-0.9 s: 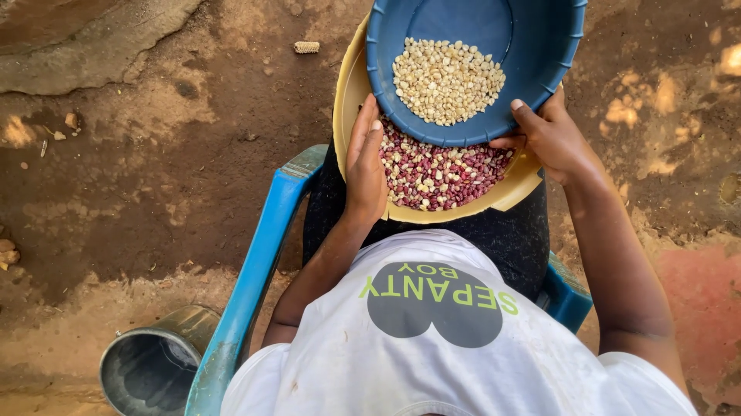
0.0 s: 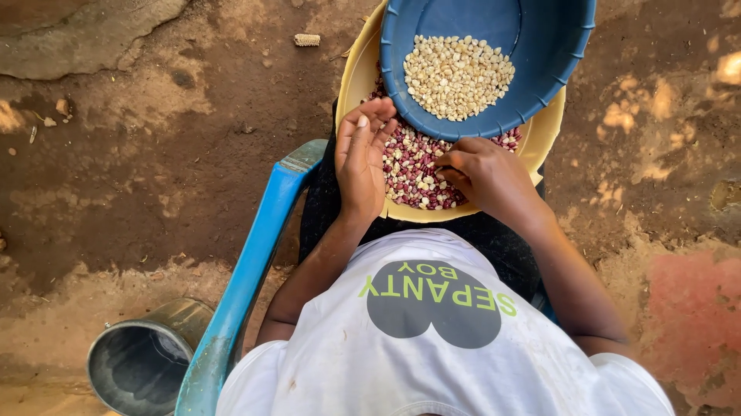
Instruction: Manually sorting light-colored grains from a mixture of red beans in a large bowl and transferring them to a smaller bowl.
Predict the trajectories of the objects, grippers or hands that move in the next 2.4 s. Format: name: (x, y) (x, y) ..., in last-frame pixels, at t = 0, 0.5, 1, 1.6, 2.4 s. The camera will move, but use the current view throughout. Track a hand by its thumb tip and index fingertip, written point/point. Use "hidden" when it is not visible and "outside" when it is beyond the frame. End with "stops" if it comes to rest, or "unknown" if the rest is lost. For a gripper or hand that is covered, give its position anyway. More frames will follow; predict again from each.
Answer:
left hand: (363, 121)/(374, 100) (390, 122)/(423, 114) (366, 118)/(395, 113) (373, 119)/(403, 111) (381, 120)/(413, 108)
right hand: (446, 177)/(443, 167) (428, 158)/(418, 143) (425, 197)/(423, 184) (428, 183)/(425, 179) (425, 164)/(418, 159)

